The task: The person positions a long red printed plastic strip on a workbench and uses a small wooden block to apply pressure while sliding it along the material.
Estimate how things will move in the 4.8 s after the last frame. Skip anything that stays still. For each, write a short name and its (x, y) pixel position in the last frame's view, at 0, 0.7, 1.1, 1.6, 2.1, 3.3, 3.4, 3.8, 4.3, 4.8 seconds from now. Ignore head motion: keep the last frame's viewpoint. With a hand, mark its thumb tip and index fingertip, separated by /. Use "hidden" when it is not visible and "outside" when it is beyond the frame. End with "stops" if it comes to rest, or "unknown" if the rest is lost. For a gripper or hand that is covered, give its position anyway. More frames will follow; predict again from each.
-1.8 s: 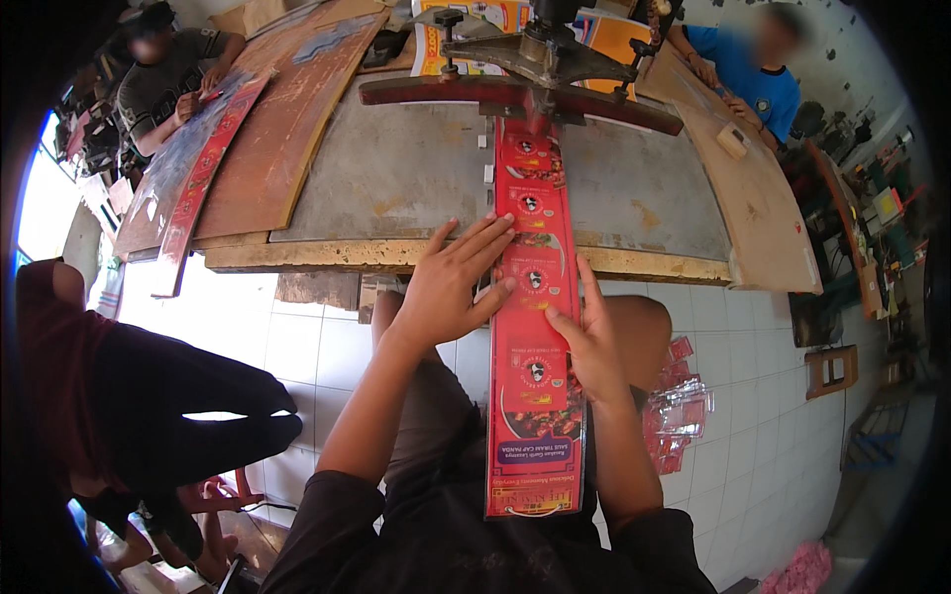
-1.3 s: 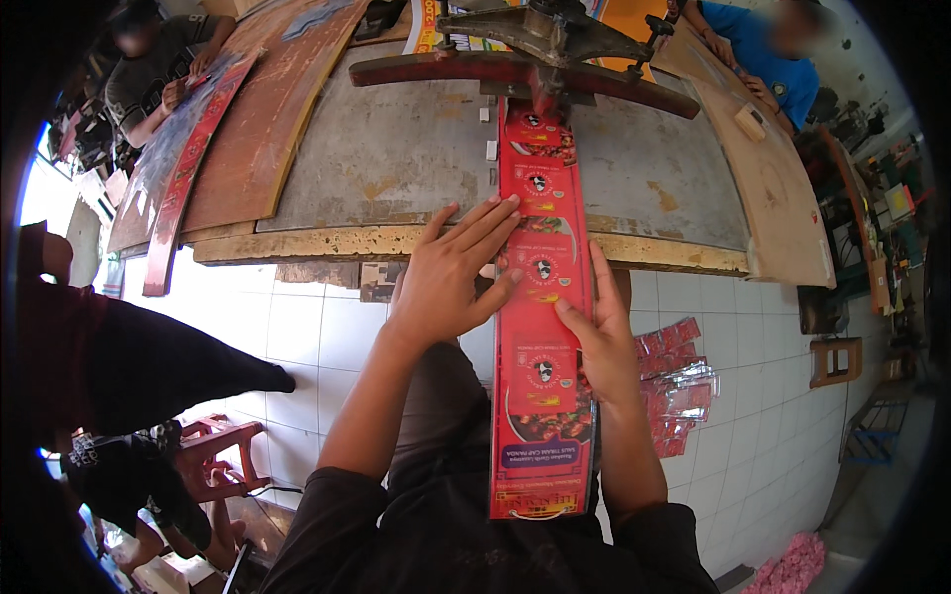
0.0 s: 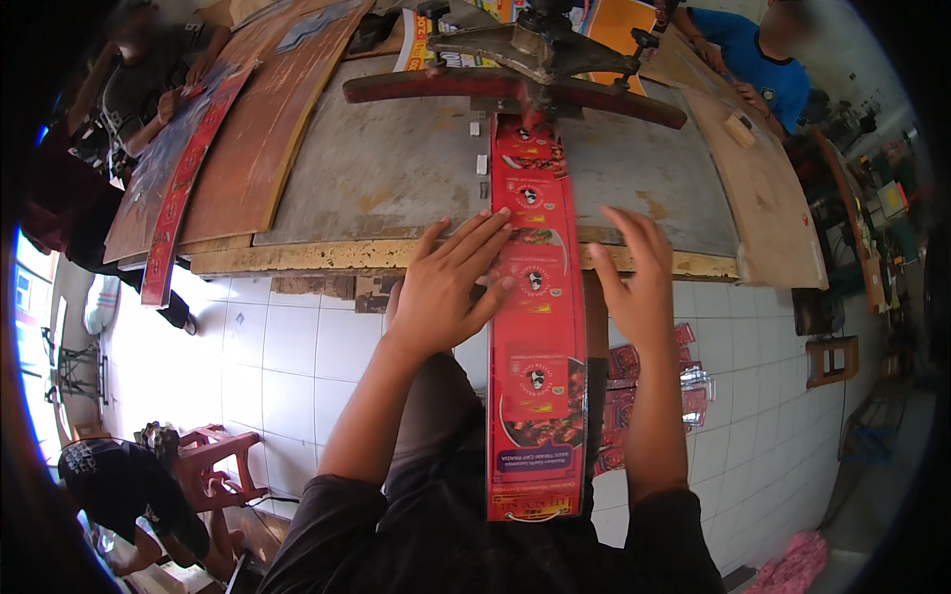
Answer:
small wooden block: (740, 129) (740, 129) (740, 129) (740, 129) (740, 129) (729, 151) (733, 172) (591, 248) (519, 152) (517, 152)
right hand: (595, 250)/(605, 215) (569, 234)/(570, 197) (571, 234)/(571, 198) unknown

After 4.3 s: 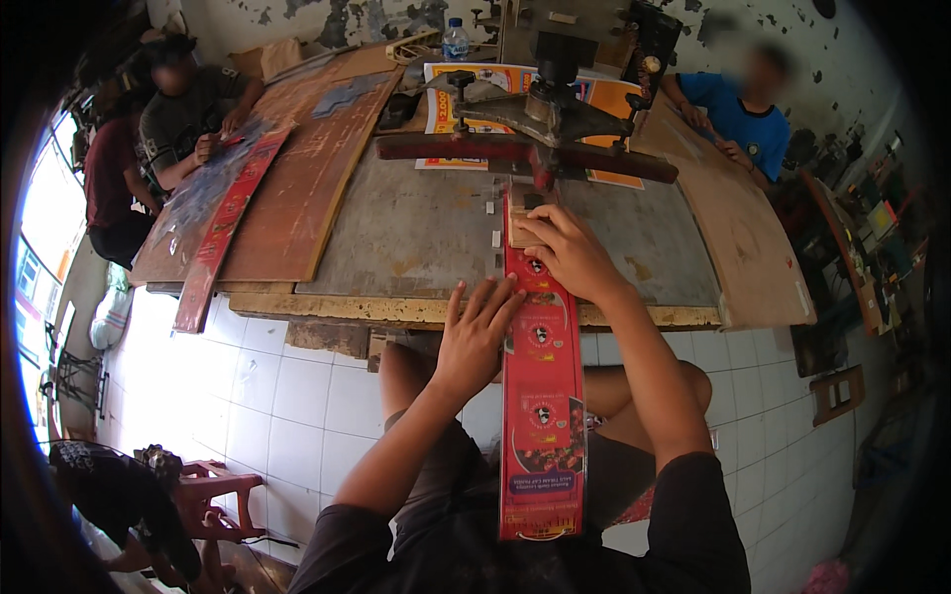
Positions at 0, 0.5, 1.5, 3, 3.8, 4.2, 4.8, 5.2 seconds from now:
small wooden block: (528, 227) (526, 229) (528, 224) (534, 227) (537, 227) (538, 228) (537, 227) (662, 245)
left hand: (500, 327)/(521, 290) (501, 333)/(519, 291) (483, 249)/(497, 220) (484, 239)/(496, 210) (485, 235)/(501, 208) (490, 235)/(501, 206) (465, 286)/(478, 250) (444, 351)/(431, 316)
right hand: (533, 253)/(523, 224) (537, 255)/(530, 230) (536, 249)/(537, 228) (565, 236)/(564, 217) (567, 237)/(567, 217) (568, 235)/(567, 218) (553, 246)/(562, 230) (677, 280)/(686, 269)

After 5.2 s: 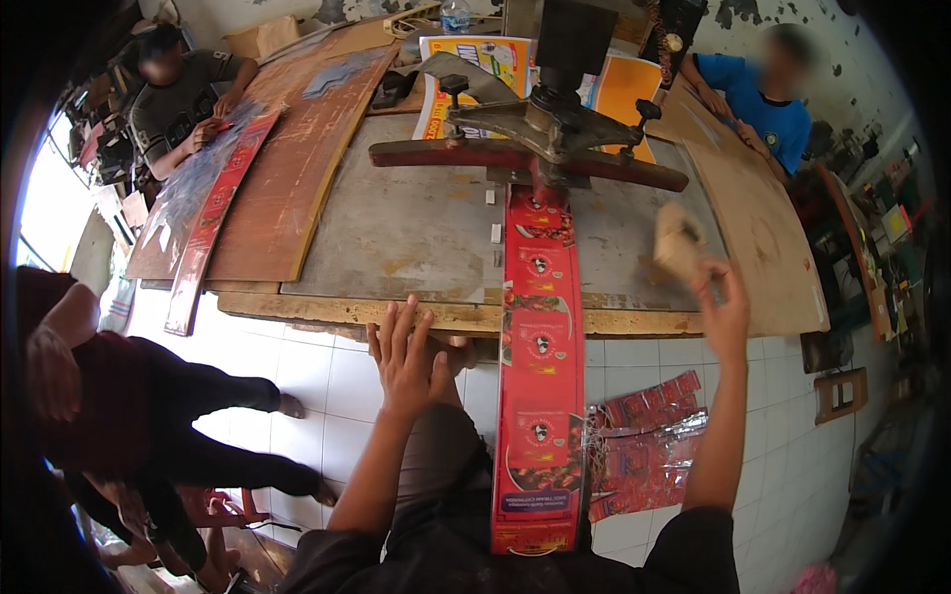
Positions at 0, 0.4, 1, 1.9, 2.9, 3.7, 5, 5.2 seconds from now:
small wooden block: (679, 244) (747, 193) (748, 185) stops
right hand: (693, 282)/(703, 271) (749, 211)/(756, 199) (747, 217)/(749, 213) stops

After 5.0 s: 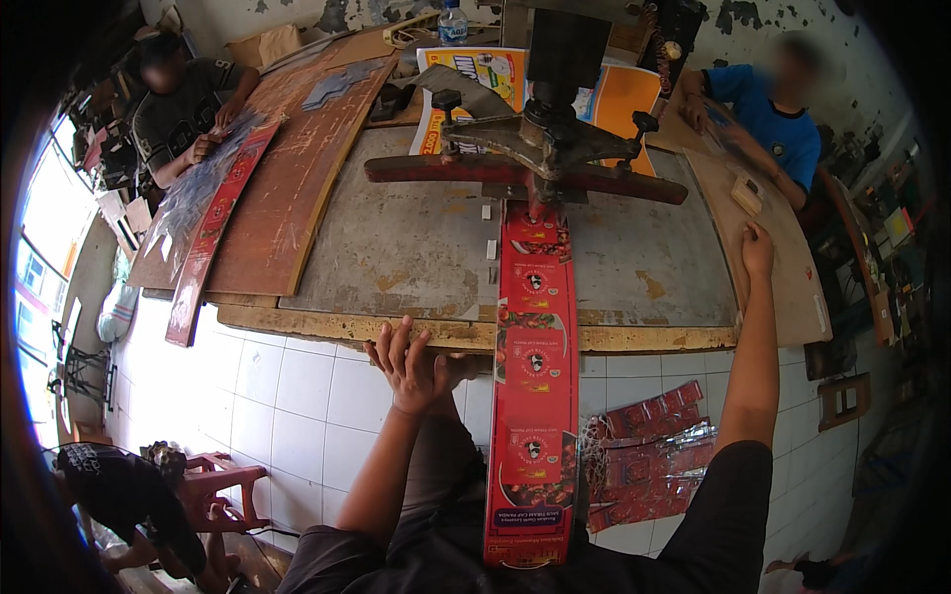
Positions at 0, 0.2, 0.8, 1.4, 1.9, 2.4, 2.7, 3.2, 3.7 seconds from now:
long red printed plastic strip: (536, 370) (536, 370) (536, 370) (536, 370) (536, 370) (538, 368) (540, 367) (539, 309) (540, 305)

